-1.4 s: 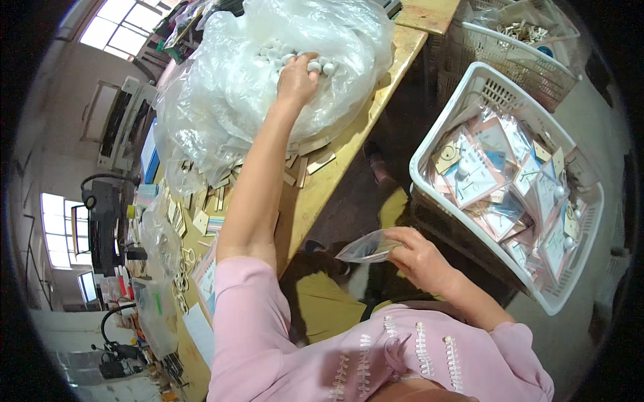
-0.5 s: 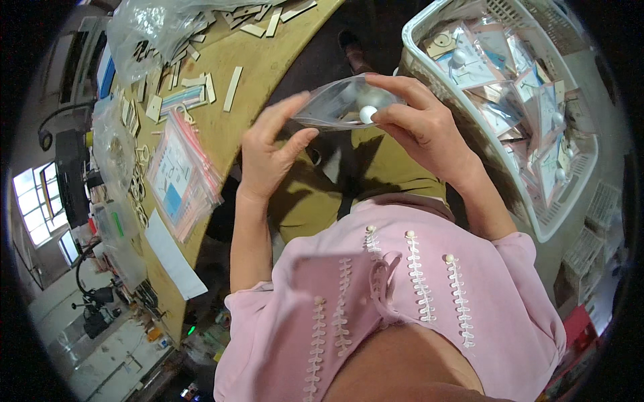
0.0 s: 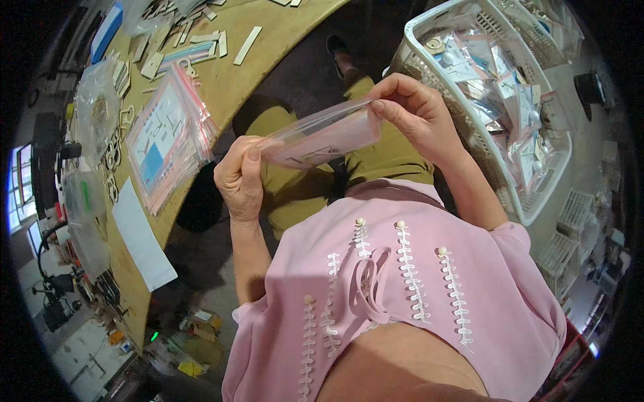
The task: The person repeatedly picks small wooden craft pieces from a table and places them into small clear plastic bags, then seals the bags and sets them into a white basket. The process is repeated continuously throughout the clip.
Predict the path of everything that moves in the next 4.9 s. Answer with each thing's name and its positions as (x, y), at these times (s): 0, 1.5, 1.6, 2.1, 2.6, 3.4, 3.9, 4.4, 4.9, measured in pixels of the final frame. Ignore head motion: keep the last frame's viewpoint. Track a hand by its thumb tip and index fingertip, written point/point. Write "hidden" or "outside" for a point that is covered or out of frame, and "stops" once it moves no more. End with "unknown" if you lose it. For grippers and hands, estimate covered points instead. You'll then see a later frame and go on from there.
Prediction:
clear zip bag with instruction card: (163, 136) (154, 139) (155, 137) (148, 136) (276, 100) (319, 117) (340, 144) (330, 140) (301, 121)
pastel plastic straw: hidden hidden hidden hidden hidden hidden hidden (185, 49) (292, 125)
left hand: (256, 144)/(273, 142) (194, 123)/(184, 118) (185, 124)/(181, 123) (175, 140)/(170, 132) (294, 153)/(301, 139) (303, 136)/(303, 128) (223, 73)/(223, 66) (181, 39)/(179, 34) (271, 140)/(263, 132)
right hand: (372, 107)/(364, 98) (411, 83)/(399, 73) (386, 93)/(374, 86) (306, 125)/(299, 126) (322, 128)/(327, 138) (354, 140)/(342, 126) (373, 135)/(364, 130) (368, 134)/(363, 130) (340, 131)/(334, 124)

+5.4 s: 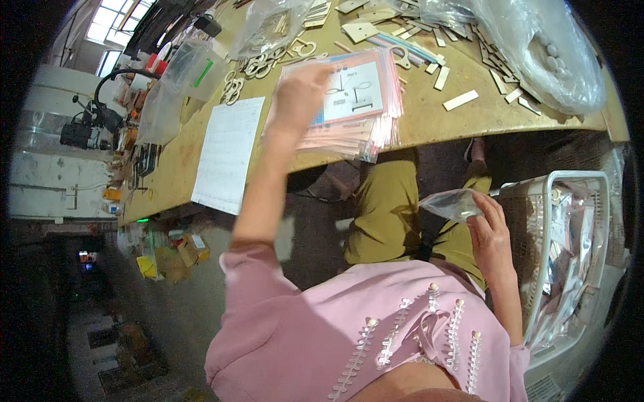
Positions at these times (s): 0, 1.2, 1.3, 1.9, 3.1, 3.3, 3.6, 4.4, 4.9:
clear zip bag with instruction card: (450, 205) (443, 183) (445, 183) (458, 164) (463, 169) (467, 160) (471, 178) (487, 195) (500, 176)
rectangular wooden plate: (359, 31) (359, 31) (359, 31) (359, 31) (374, 21) (479, 156) hidden hidden hidden
short wooden slat: hidden hidden hidden hidden hidden hidden hidden (473, 51) (515, 144)
left hand: (330, 83)/(330, 75) (296, 44)/(298, 43) (292, 45)/(294, 45) (404, 117)/(394, 89) (351, 22)/(351, 19) (455, 145)/(465, 137) (439, 43)/(430, 42) (470, 55)/(469, 46) (509, 157)/(509, 143)
right hand: (473, 223)/(475, 220) (467, 206)/(472, 203) (468, 208)/(473, 204) (475, 196)/(482, 193) (482, 201)/(487, 198) (477, 188)/(484, 184) (482, 206)/(490, 204) (495, 223)/(502, 220) (508, 201)/(515, 201)

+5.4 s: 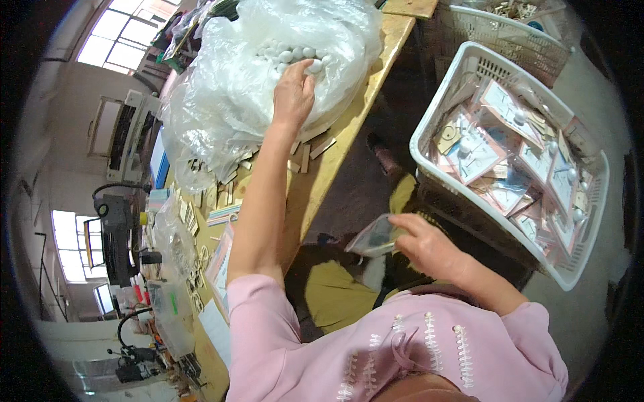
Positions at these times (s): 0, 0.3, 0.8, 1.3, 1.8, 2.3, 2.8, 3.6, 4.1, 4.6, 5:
clear zip bag with instruction card: (374, 238) (381, 241) (362, 226) (335, 280) (338, 291) (368, 204) (479, 137) hidden hidden hidden hidden
clear zip bag with instruction card: (219, 271) (219, 271) (219, 271) (219, 271) (219, 271) (219, 271) (219, 271) (225, 291) (332, 265) (354, 265) (354, 259)
small white ball: (315, 66) (343, 127) (379, 224) hidden hidden hidden hidden hidden hidden hidden hidden
left hand: (308, 75)/(309, 61) (310, 78)/(312, 68) (352, 239)/(338, 211) (303, 290)/(315, 285) (338, 285)/(333, 282) (325, 292)/(322, 294) (258, 264)/(238, 256) (242, 298)/(234, 286) (339, 299)/(339, 288) (339, 272)/(345, 270) (343, 278)/(343, 273)
right hand: (401, 249)/(404, 244) (410, 253)/(411, 248) (391, 237)/(393, 232) (366, 263)/(357, 259) (343, 281)/(340, 279) (438, 165)/(421, 158) (496, 160)/(498, 154) (351, 264)/(351, 262) (359, 282)/(366, 290) (361, 279)/(373, 287) (383, 282)/(369, 272)

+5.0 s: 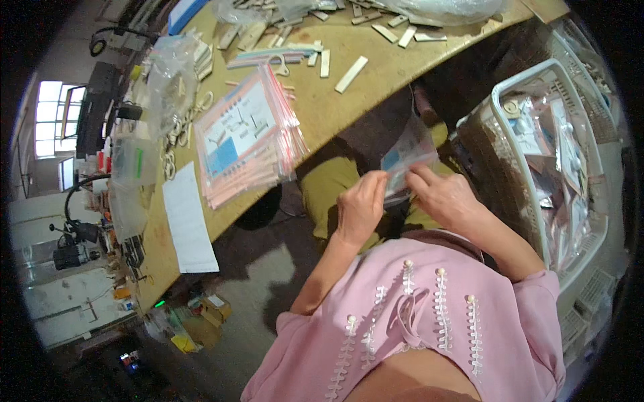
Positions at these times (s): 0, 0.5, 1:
clear zip bag with instruction card: (408, 161) (404, 200) (411, 182)
left hand: (381, 180)/(381, 175) (320, 83)/(323, 71) (283, 59)/(287, 52)
right hand: (421, 202)/(414, 184) (437, 200)/(433, 192) (443, 189)/(441, 182)

